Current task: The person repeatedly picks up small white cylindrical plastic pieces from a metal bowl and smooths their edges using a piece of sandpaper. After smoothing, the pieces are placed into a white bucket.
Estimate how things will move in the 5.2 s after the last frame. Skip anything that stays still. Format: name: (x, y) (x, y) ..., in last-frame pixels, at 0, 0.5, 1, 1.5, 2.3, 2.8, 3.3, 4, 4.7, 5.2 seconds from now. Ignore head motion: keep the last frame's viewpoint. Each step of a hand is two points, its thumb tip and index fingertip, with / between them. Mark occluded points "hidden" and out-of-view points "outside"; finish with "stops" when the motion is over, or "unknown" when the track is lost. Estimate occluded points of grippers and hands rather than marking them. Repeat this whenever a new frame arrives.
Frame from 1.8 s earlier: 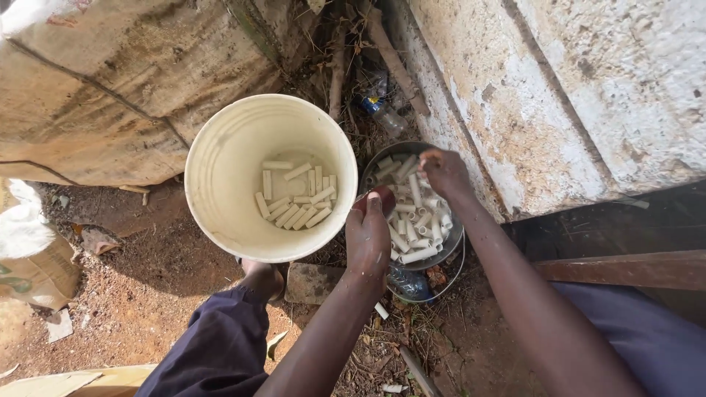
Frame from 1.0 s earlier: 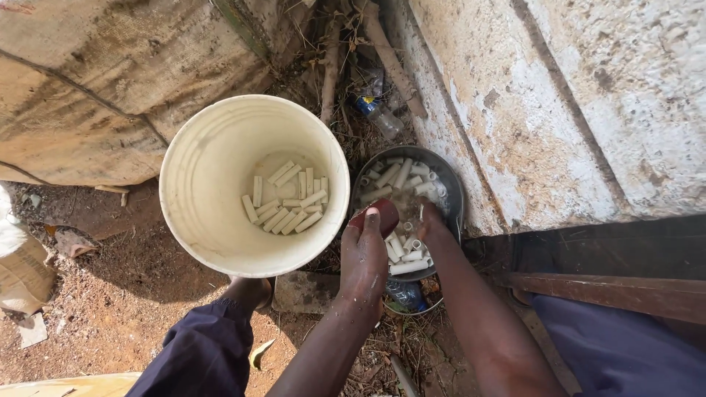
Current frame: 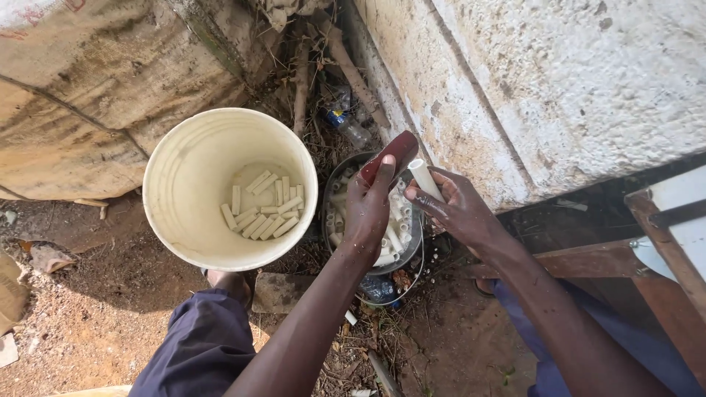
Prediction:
small white plastic tube: (427, 183) (424, 173) (441, 154) (445, 147) (433, 162) (422, 162) (427, 167) (418, 180) (434, 169) (441, 158)
left hand: (384, 171)/(383, 168) (380, 159)/(389, 157) (382, 158)/(389, 159) (378, 150)/(385, 150) (374, 149)/(380, 153) (372, 152)/(379, 156) (376, 149)/(382, 153) (378, 154)/(390, 152) (375, 146)/(385, 146) (385, 151)/(397, 149)
right hand: (413, 191)/(417, 183) (419, 170)/(423, 163) (426, 155)/(430, 150) (440, 143)/(438, 140) (454, 145)/(431, 154) (418, 168)/(413, 171) (414, 171)/(417, 165) (418, 186)/(416, 174) (437, 150)/(420, 175) (406, 189)/(410, 179)

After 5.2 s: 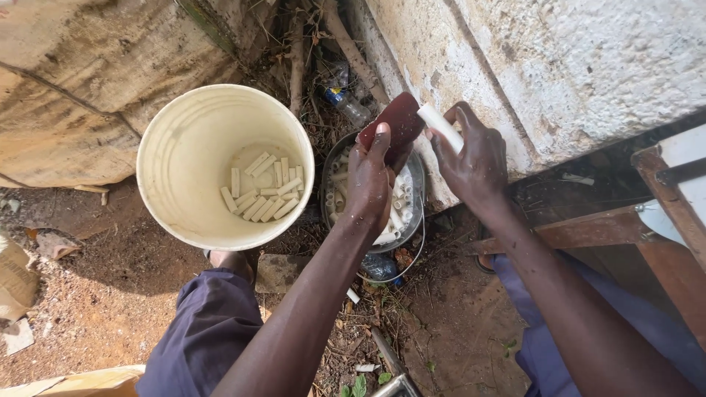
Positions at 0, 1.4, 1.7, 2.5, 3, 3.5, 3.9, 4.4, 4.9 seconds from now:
dark red sandpaper piece: (394, 125) (399, 117) (408, 123) (408, 129) (395, 125) (401, 123) (395, 126) (382, 123) (379, 112)
small white plastic tube: (441, 128) (446, 131) (460, 114) (451, 125) (466, 115) (458, 111) (434, 129) (446, 118) (419, 143)
left hand: (383, 123)/(396, 121) (399, 121)/(413, 106) (412, 128)/(426, 106) (405, 127)/(426, 128) (366, 136)/(377, 141) (383, 129)/(403, 123) (376, 129)/(395, 127) (360, 125)/(369, 133) (366, 121)/(379, 115)
right hand: (406, 162)/(409, 151) (435, 126)/(444, 112) (431, 121)/(436, 114) (427, 131)/(432, 127) (460, 111)/(442, 117) (432, 120)/(436, 106) (413, 139)/(412, 125) (424, 125)/(426, 126) (411, 154)/(422, 120)

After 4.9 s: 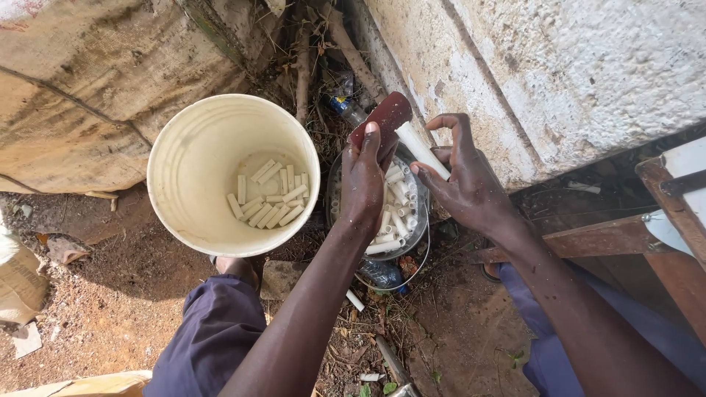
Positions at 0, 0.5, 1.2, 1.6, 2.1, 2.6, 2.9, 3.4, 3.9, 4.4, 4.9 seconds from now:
dark red sandpaper piece: (383, 120) (397, 134) (398, 139) (401, 140) (396, 142) (392, 143) (393, 139) (401, 138) (396, 136) (404, 132) (398, 142)
small white plastic tube: (422, 151) (440, 135) (431, 140) (453, 122) (442, 133) (442, 133) (443, 135) (425, 163) (437, 142) (423, 155) (435, 151)
left hand: (370, 129)/(383, 123) (383, 132)/(401, 128) (383, 145)/(397, 146) (380, 143)/(393, 144) (376, 136)/(392, 140) (369, 133)/(378, 141) (372, 133)/(379, 142) (379, 134)/(384, 143) (376, 128)/(384, 137) (384, 140)/(397, 139) (381, 140)/(398, 144)
right hand: (415, 162)/(426, 129) (425, 139)/(428, 130) (418, 141)/(418, 140) (441, 124)/(442, 125) (429, 136)/(430, 128) (429, 138)/(431, 119) (450, 127)/(436, 134) (424, 173)/(416, 165) (442, 145)/(427, 153) (426, 160)/(418, 167) (433, 156)/(430, 154)

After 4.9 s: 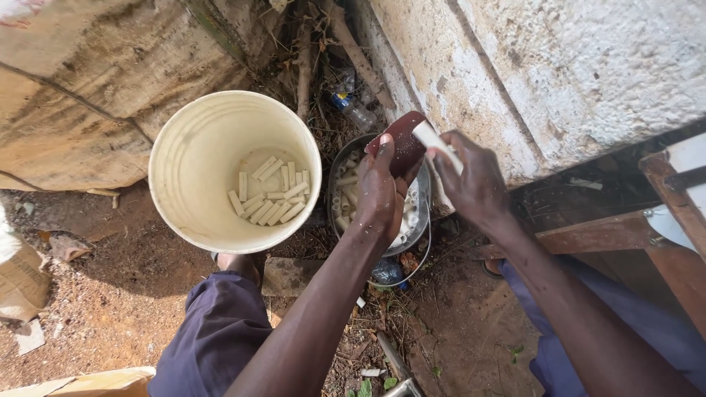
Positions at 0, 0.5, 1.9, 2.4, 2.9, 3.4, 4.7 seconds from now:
dark red sandpaper piece: (402, 139) (403, 132) (403, 131) (399, 135) (399, 124) (407, 130) (408, 140)
small white plastic tube: (438, 148) (441, 151) (443, 146) (436, 152) (429, 159) (445, 146) (451, 139)
left hand: (385, 136)/(401, 141) (388, 134)/(405, 133) (382, 140)/(397, 137) (381, 138)/(398, 140) (379, 125)/(395, 125) (380, 159)/(395, 155) (405, 155)/(416, 153)
right hand: (437, 153)/(434, 151) (433, 154)/(436, 148) (438, 155)/(449, 155) (436, 156)/(438, 162) (430, 149)/(422, 170) (440, 151)/(445, 139) (440, 145)/(441, 133)

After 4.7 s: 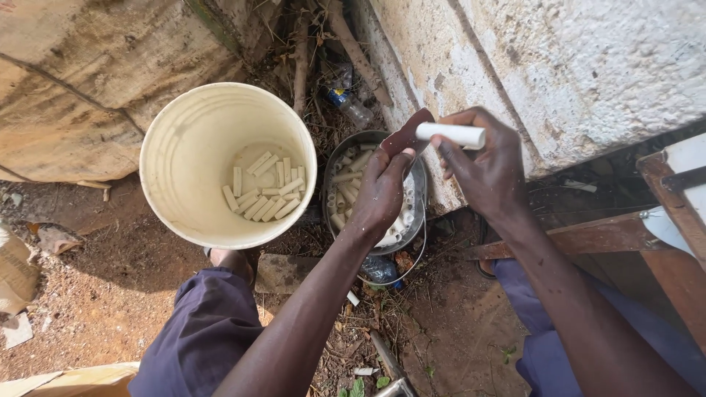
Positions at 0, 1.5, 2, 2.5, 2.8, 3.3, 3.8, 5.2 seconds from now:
dark red sandpaper piece: (407, 135) (428, 136) (403, 120) (398, 124) hidden hidden hidden (406, 150)
small white plastic tube: (451, 135) (479, 117) (431, 146) (445, 134) (409, 166) hidden hidden (419, 148)
left hand: (404, 150)/(415, 148) (423, 149)/(430, 151) (391, 129)/(400, 134) (390, 143)/(399, 134) (385, 179)/(379, 165) (380, 207)/(371, 199) (376, 215)/(372, 221) (392, 156)/(401, 159)
right hand: (439, 141)/(442, 128) (483, 106)/(478, 112) (444, 135)/(438, 138) (438, 140)/(438, 143) (407, 181)/(407, 161) (393, 208)/(397, 201) (391, 217)/(397, 218) (421, 153)/(420, 166)

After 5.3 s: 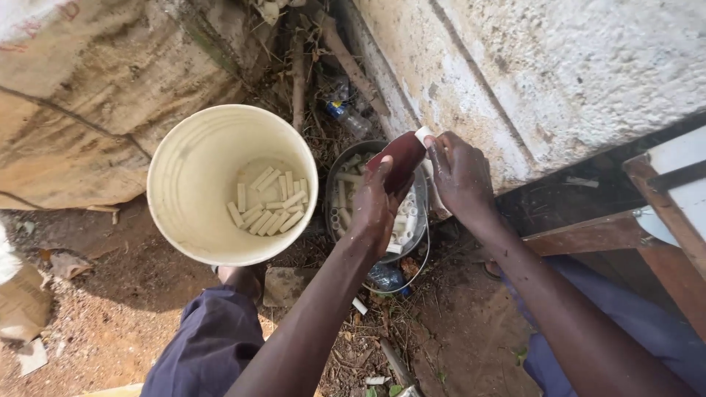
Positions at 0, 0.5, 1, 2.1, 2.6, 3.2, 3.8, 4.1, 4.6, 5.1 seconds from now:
dark red sandpaper piece: (399, 158) (388, 158) (429, 152) (397, 154) (394, 159) (432, 141) (443, 142) (395, 165) (391, 166) (408, 158)
small white plastic tube: (427, 140) (400, 172) (413, 176) (376, 177) (377, 181) (399, 174) (394, 171) (378, 168) stops
left hand: (385, 162)/(389, 167) (406, 170)/(389, 161) (428, 184)/(403, 143) (316, 149)/(372, 148) (316, 147)/(381, 147) (352, 133)/(412, 144) (332, 145)/(400, 134) (314, 149)/(379, 135) (318, 150)/(379, 140) (320, 143)/(381, 138)
right hand: (428, 137)/(431, 158) (404, 181)/(412, 165) (430, 160)/(432, 146) (405, 174)/(388, 160) (402, 181)/(385, 163) (427, 150)/(423, 139) (439, 145)/(430, 135) (394, 184)/(381, 165) (394, 183)/(374, 168) (407, 170)/(387, 151)

